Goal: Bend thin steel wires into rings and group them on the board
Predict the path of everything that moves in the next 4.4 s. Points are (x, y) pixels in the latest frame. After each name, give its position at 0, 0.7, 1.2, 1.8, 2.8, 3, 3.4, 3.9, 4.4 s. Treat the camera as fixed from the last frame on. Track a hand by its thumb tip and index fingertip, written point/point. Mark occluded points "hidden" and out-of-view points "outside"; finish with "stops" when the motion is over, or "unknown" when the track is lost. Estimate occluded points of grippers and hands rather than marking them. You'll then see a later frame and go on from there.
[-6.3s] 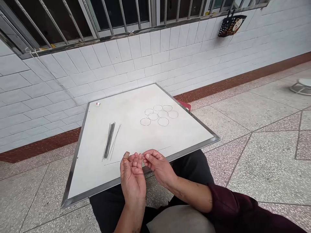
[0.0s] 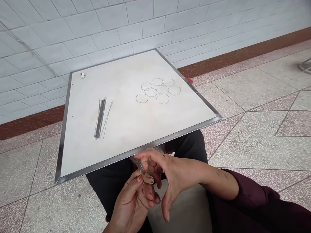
thin steel wire: (152, 179) (151, 175) (152, 172) (155, 172) (144, 167) (144, 167) (145, 167) (145, 168) (151, 172)
left hand: (145, 175)/(148, 181) (140, 178)/(140, 183) (139, 176)/(141, 177) (144, 176)/(148, 185) (135, 176)/(138, 182) (134, 176)/(137, 184) (136, 177)/(135, 184) (135, 176)/(139, 182) (140, 179)/(145, 185)
right hand: (168, 230)/(135, 159) (159, 210)/(138, 161) (168, 215)/(140, 151) (168, 211)/(141, 160) (161, 182)/(157, 173) (160, 173)/(158, 170) (159, 161)/(159, 161) (155, 156)/(158, 158) (154, 155)/(149, 153)

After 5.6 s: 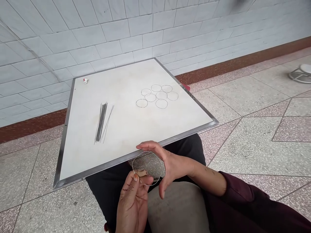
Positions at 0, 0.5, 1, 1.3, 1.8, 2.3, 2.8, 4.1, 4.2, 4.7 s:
thin steel wire: (148, 169) (150, 168) (151, 167) (153, 167) (153, 167) (152, 167) (151, 164) (137, 162) (137, 162) (138, 167)
left hand: (137, 175)/(143, 175) (140, 174)/(145, 172) (141, 172)/(147, 170) (144, 174)/(147, 176) (145, 174)/(147, 177) (144, 173)/(146, 175) (141, 172)/(144, 175) (128, 170)/(130, 172) (128, 170)/(130, 173) (130, 172)/(131, 178)
right hand: (165, 205)/(141, 146) (158, 202)/(138, 150) (155, 194)/(139, 154) (156, 194)/(140, 155) (158, 194)/(141, 156) (158, 197)/(140, 155) (160, 195)/(142, 147) (148, 170)/(150, 167) (148, 170)/(149, 168) (150, 166)/(152, 165)

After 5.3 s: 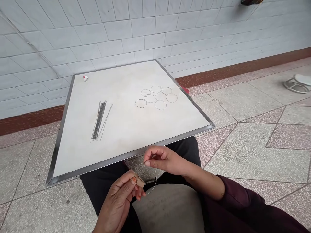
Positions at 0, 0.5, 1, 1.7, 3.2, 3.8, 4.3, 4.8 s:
thin steel wire: (145, 179) (144, 181) (146, 184) (148, 182) (148, 180) (146, 182) (144, 184) (147, 185)
right hand: (145, 164)/(146, 165) (142, 169)/(136, 170) (142, 173)/(137, 177) (142, 175)/(138, 178) (142, 176)/(141, 178) (140, 173)/(142, 175) (140, 170)/(142, 174) (141, 176)/(142, 178)

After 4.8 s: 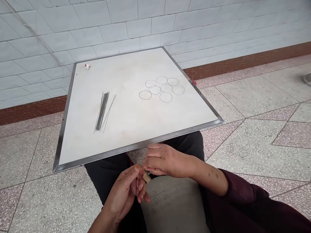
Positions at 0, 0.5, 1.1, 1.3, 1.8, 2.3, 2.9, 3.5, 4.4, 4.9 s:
thin steel wire: (151, 178) (153, 182) (152, 182) (153, 183) (151, 182) (148, 178) (149, 175) (147, 177) (146, 173) (147, 173)
left hand: (142, 166)/(144, 180) (143, 168)/(142, 182) (144, 168)/(142, 184) (144, 169)/(142, 184) (142, 170)/(146, 184) (142, 169)/(145, 183) (138, 167)/(144, 177) (143, 166)/(141, 180) (138, 169)/(137, 179) (138, 169)/(137, 178)
right hand: (145, 169)/(146, 170) (147, 170)/(145, 168) (144, 168)/(144, 168) (145, 171)/(143, 170) (145, 171)/(145, 172) (144, 173)/(140, 173) (144, 165)/(143, 167) (144, 162)/(144, 166) (144, 164)/(141, 161) (145, 164)/(141, 160)

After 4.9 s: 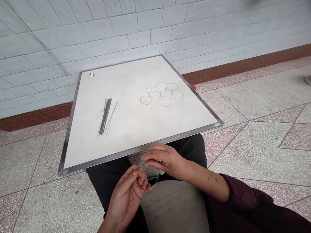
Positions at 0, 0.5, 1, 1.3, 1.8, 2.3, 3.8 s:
left hand: (139, 170)/(139, 178) (144, 167)/(147, 174) (147, 169)/(150, 176) (147, 170)/(149, 178) (144, 169)/(149, 179) (147, 172)/(151, 177) (144, 165)/(144, 169)
right hand: (146, 165)/(142, 161) (145, 168)/(143, 165) (146, 173)/(141, 169) (148, 174)/(144, 170) (147, 172)/(146, 172) (147, 171)/(145, 170) (149, 192)/(138, 165)

